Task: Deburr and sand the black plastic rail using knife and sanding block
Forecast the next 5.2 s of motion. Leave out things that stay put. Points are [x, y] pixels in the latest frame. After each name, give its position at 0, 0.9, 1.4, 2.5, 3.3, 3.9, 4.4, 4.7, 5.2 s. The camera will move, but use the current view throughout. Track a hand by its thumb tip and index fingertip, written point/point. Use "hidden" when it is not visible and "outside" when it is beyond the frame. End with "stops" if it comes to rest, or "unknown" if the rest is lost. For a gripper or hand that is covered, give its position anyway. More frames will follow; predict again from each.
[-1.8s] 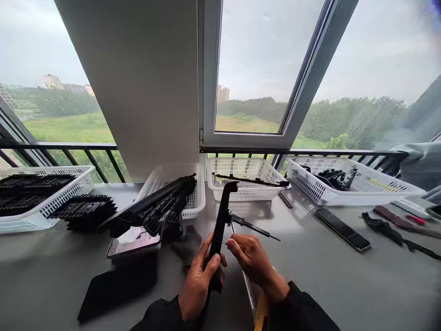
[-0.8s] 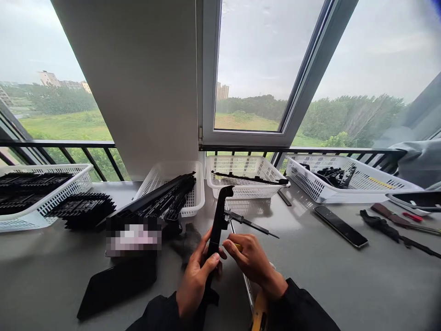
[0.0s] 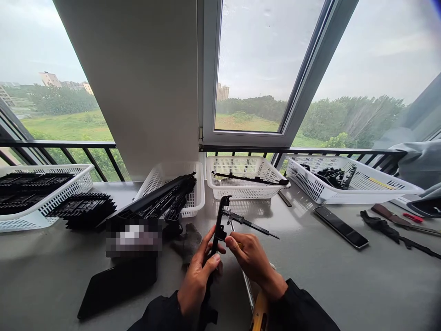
black plastic rail: [212, 258] [216, 264] [215, 265] [213, 273] [211, 277] [207, 283] [205, 284] [203, 282] [200, 279]
left hand: [216, 251]/[214, 228] [223, 255]/[222, 232] [221, 254]/[221, 232] [218, 256]/[221, 232] [215, 253]/[218, 230] [211, 249]/[214, 229] [206, 243]/[215, 230] [203, 241]/[213, 229] [200, 239]/[212, 228]
right hand: [224, 238]/[234, 257] [225, 243]/[235, 259] [225, 242]/[236, 258] [227, 239]/[233, 258] [227, 239]/[233, 258] [225, 238]/[229, 257] [231, 233]/[233, 256] stops

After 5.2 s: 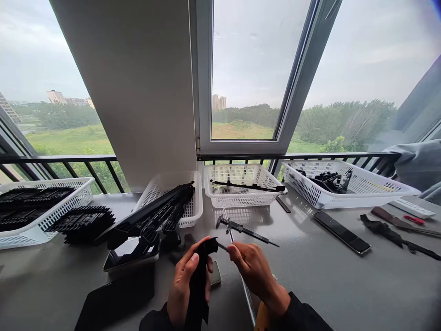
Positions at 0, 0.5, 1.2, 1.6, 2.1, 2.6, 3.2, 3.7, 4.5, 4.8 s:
black plastic rail: [198, 292] [210, 282] [213, 280] [214, 281] [216, 280] [216, 277] [210, 278] [211, 281] [206, 267] [211, 267]
yellow-handled utility knife: [234, 254] [238, 246] [244, 247] [239, 249] [245, 243] [243, 246] [247, 251] [250, 255] [241, 255] [240, 253]
left hand: [197, 250]/[210, 238] [211, 259]/[225, 255] [218, 261]/[223, 248] [217, 262]/[223, 247] [224, 274]/[231, 251] [221, 278]/[228, 248] [215, 283]/[227, 251] [217, 286]/[229, 254] [209, 261]/[213, 234] [219, 267]/[219, 235]
right hand: [227, 245]/[238, 267] [231, 237]/[236, 257] [233, 236]/[247, 255] [232, 239]/[243, 259] [240, 232]/[243, 252] [236, 235]/[240, 255] [234, 244]/[254, 260] [233, 247]/[251, 263] [227, 246]/[246, 263] [230, 242]/[244, 261]

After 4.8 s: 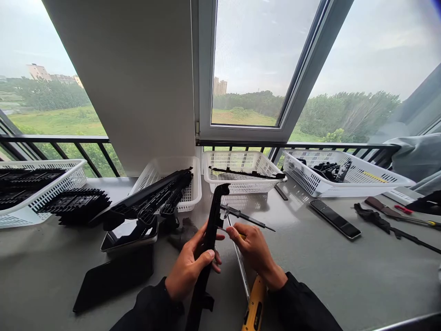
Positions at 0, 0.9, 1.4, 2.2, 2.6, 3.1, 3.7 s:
black plastic rail: [208, 248] [214, 245] [210, 238] [213, 225] [209, 224] [208, 221] [205, 219]
yellow-handled utility knife: [237, 235] [243, 226] [235, 230] [230, 227] [230, 225] [229, 228] [228, 234]
left hand: [216, 248]/[216, 218] [219, 251]/[220, 226] [214, 244]/[213, 221] [210, 237]/[216, 223] [211, 239]/[214, 221] [213, 239]/[211, 221] [209, 241]/[206, 216]
right hand: [227, 225]/[240, 243] [233, 217]/[242, 237] [224, 222]/[236, 239] [218, 216]/[231, 235] [217, 219]/[231, 238] [216, 223]/[230, 240] [214, 228]/[229, 243]

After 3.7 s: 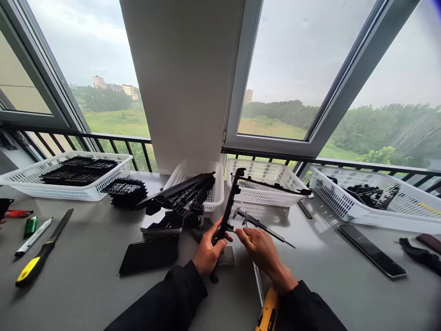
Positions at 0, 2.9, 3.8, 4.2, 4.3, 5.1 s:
black plastic rail: [226, 219] [229, 221] [231, 212] [231, 208] [228, 207] [240, 210]
yellow-handled utility knife: [246, 237] [242, 249] [238, 244] [239, 244] [241, 241] [244, 240]
left hand: [229, 239]/[227, 217] [226, 242]/[226, 236] [227, 236]/[228, 221] [226, 234]/[226, 218] [226, 234]/[228, 221] [232, 239]/[235, 233]
right hand: [234, 228]/[246, 247] [230, 244]/[238, 256] [226, 235]/[237, 253] [227, 235]/[239, 253] [228, 234]/[241, 252] [233, 230]/[245, 248]

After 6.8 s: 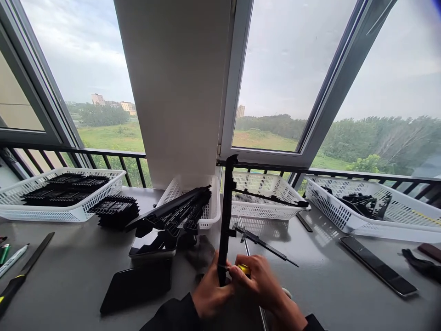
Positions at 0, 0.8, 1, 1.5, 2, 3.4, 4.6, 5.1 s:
black plastic rail: [225, 223] [226, 230] [227, 232] [221, 232] [222, 232] [224, 228] [227, 229] [234, 240]
yellow-handled utility knife: [243, 268] [246, 270] [246, 270] [247, 268] [246, 269] [243, 267] [248, 264] [255, 255]
right hand: [228, 264]/[241, 280] [231, 264]/[249, 280] [232, 264]/[250, 280] [232, 262]/[248, 277] [231, 263]/[245, 278] [228, 262]/[241, 281] [234, 253]/[252, 274] [240, 245]/[255, 267]

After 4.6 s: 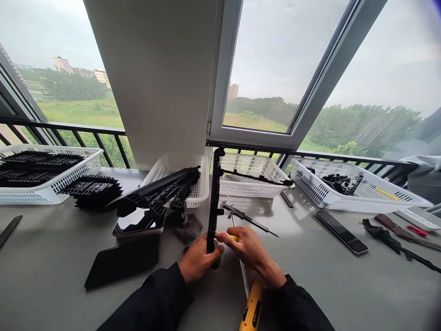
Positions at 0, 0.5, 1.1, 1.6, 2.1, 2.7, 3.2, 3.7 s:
black plastic rail: [214, 208] [220, 217] [217, 217] [213, 214] [216, 214] [217, 213] [214, 217] [213, 218]
yellow-handled utility knife: [232, 238] [239, 230] [235, 229] stops
left hand: [227, 245]/[221, 245] [222, 257]/[225, 243] [220, 253]/[223, 229] [214, 230]/[212, 218] [213, 232]/[214, 219] [214, 230]/[214, 217] [219, 229]/[216, 234] [219, 229]/[217, 233]
right hand: [219, 229]/[236, 246] [225, 222]/[239, 240] [225, 221]/[237, 238] [220, 225]/[235, 241] stops

